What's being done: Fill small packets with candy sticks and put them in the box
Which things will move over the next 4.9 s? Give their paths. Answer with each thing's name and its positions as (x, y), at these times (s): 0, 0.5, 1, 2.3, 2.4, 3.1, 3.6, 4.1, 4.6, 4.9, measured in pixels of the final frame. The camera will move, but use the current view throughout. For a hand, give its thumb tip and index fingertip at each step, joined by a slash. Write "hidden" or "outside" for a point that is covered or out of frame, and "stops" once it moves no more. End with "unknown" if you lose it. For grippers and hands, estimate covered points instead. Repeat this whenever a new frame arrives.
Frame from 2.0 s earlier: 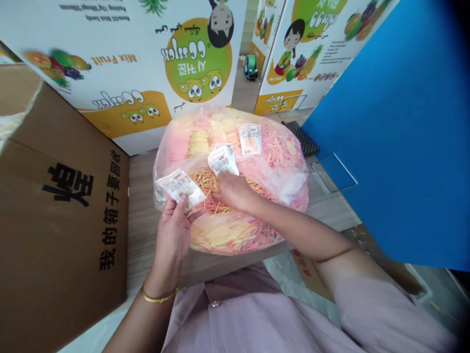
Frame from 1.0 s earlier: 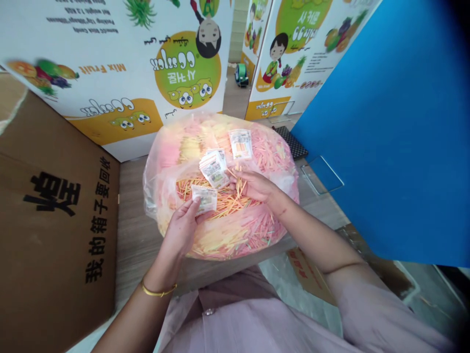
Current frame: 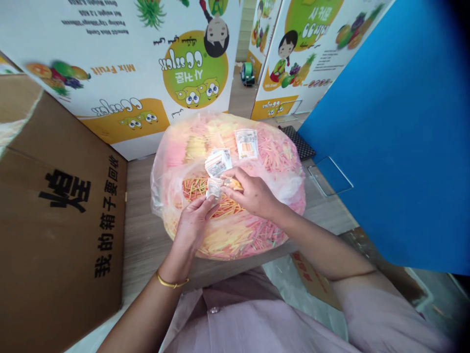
bunch of orange candy sticks: (232, 182) (250, 154) (251, 135) (245, 160) (246, 161) (230, 173) (219, 188) (221, 197) (217, 199) (217, 197)
left hand: (216, 196)/(216, 194) (216, 198)/(218, 197) (218, 200)/(221, 197) (217, 198)/(221, 196) (218, 198)/(221, 196) (216, 197)/(221, 195) (218, 193)/(220, 187) (226, 199)/(229, 195) (226, 202)/(224, 194) (225, 201)/(224, 194)
right hand: (224, 189)/(221, 178) (242, 144)/(244, 165) (258, 101)/(250, 140) (245, 131)/(237, 156) (251, 129)/(243, 155) (218, 172)/(211, 182) (221, 161)/(217, 172) (215, 170)/(203, 175) (218, 189)/(202, 174) (214, 187)/(208, 183)

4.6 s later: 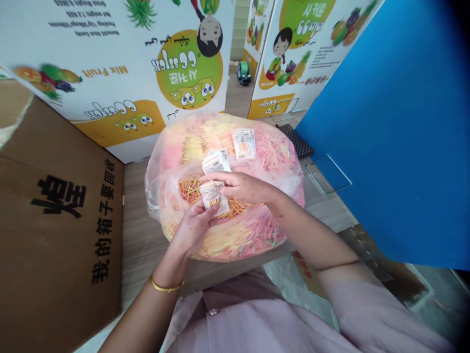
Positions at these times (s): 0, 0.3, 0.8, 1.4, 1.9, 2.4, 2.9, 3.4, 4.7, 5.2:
small printed candy packet: (214, 198) (217, 195) (220, 195) (219, 198) (214, 196) (259, 139) (248, 145) stops
small printed candy packet: hidden hidden hidden hidden hidden hidden hidden (225, 169) (168, 198) (169, 200)
bunch of orange candy sticks: (214, 201) (214, 199) (216, 200) (215, 202) (214, 199) (253, 148) hidden hidden hidden hidden
left hand: (223, 203)/(221, 195) (222, 202)/(221, 195) (221, 202)/(222, 195) (222, 203)/(220, 196) (218, 205)/(219, 195) (216, 203)/(218, 197) (216, 205)/(218, 200) (206, 203)/(207, 196) (169, 199)/(166, 188) (168, 203)/(164, 190)
right hand: (215, 191)/(198, 176) (211, 188)/(205, 184) (216, 180)/(212, 183) (217, 186)/(219, 186) (216, 193)/(215, 191) (252, 139)/(249, 140) (235, 153)/(239, 156) (233, 160)/(235, 167) (188, 212)/(181, 209) unknown

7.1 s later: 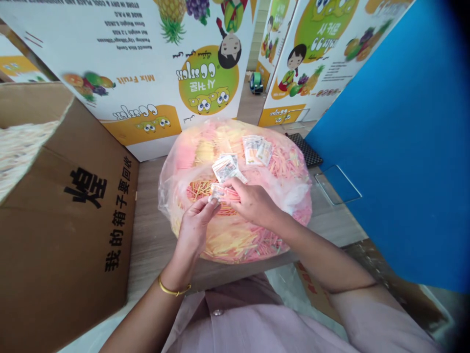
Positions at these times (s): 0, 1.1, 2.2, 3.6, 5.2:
small printed candy packet: (217, 193) (223, 195) (269, 152) (253, 154) (252, 154)
bunch of pink candy sticks: (229, 194) (226, 183) (268, 156) (254, 159) (253, 160)
left hand: (219, 199)/(219, 199) (219, 200)/(222, 196) (220, 203)/(221, 198) (218, 207)/(220, 204) (200, 220)/(205, 222)
right hand: (223, 197)/(223, 188) (222, 174)/(209, 183) (269, 146)/(266, 144) (259, 148)/(260, 142) unknown

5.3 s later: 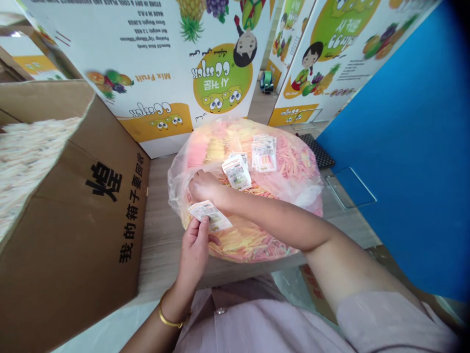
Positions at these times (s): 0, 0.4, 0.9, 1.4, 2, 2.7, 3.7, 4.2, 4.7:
small printed candy packet: (210, 216) (204, 208) (224, 193) (224, 185) (228, 189) (236, 191) (241, 187) (242, 190) (235, 189)
bunch of pink candy sticks: hidden hidden hidden (238, 177) (255, 175) (264, 167) (240, 178) (240, 183) (234, 192)
left hand: (209, 217)/(213, 213) (201, 208)/(207, 207) (227, 192)/(231, 185) (225, 184)/(227, 178) (228, 191)/(229, 189) (231, 195)/(234, 193) (234, 191)/(238, 189) (238, 192)/(239, 190) (240, 193)/(237, 188)
right hand: (194, 192)/(195, 189) (210, 187)/(210, 186) unknown

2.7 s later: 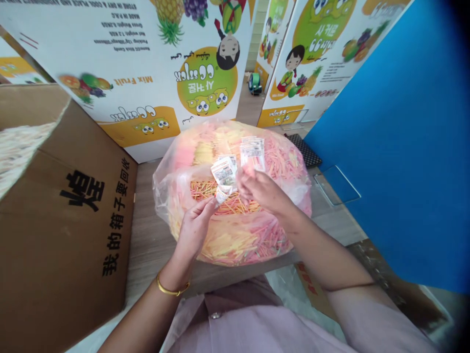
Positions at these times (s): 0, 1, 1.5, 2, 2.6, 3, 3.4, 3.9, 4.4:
small printed candy packet: (221, 195) (224, 191) (225, 195) (220, 194) (220, 197) (219, 197) (258, 163) (253, 156) (253, 156)
bunch of pink candy sticks: (248, 171) (225, 182) (226, 187) (220, 196) (221, 199) (220, 201) (258, 167) hidden hidden
left hand: (217, 200)/(221, 197) (219, 195)/(224, 192) (223, 196)/(226, 194) (226, 197)/(223, 192) (225, 202)/(225, 196) (222, 203)/(221, 194) (220, 203)/(221, 200) (219, 205)/(221, 202) (216, 202)/(212, 190)
right hand: (233, 173)/(239, 190) (221, 171)/(206, 185) (220, 169)/(209, 181) (228, 156)/(217, 166) (223, 168)/(224, 175) (219, 195)/(216, 190) (259, 156)/(254, 157) (229, 174)/(236, 173) (231, 173)/(235, 180)

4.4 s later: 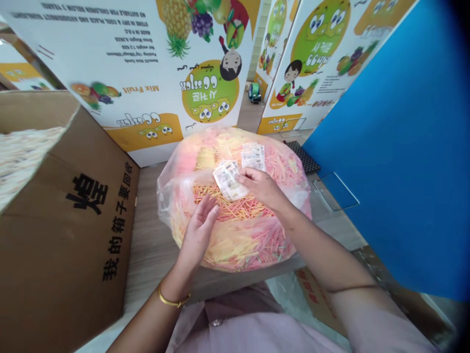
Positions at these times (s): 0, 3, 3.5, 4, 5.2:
small printed candy packet: (231, 181) (183, 202) (209, 196) (212, 196) (218, 199)
bunch of pink candy sticks: hidden hidden (228, 184) (230, 182) (233, 201)
left hand: (219, 206)/(215, 195) (178, 206)/(183, 202) (206, 198)/(206, 191) (212, 199)/(215, 196) (218, 204)/(217, 203)

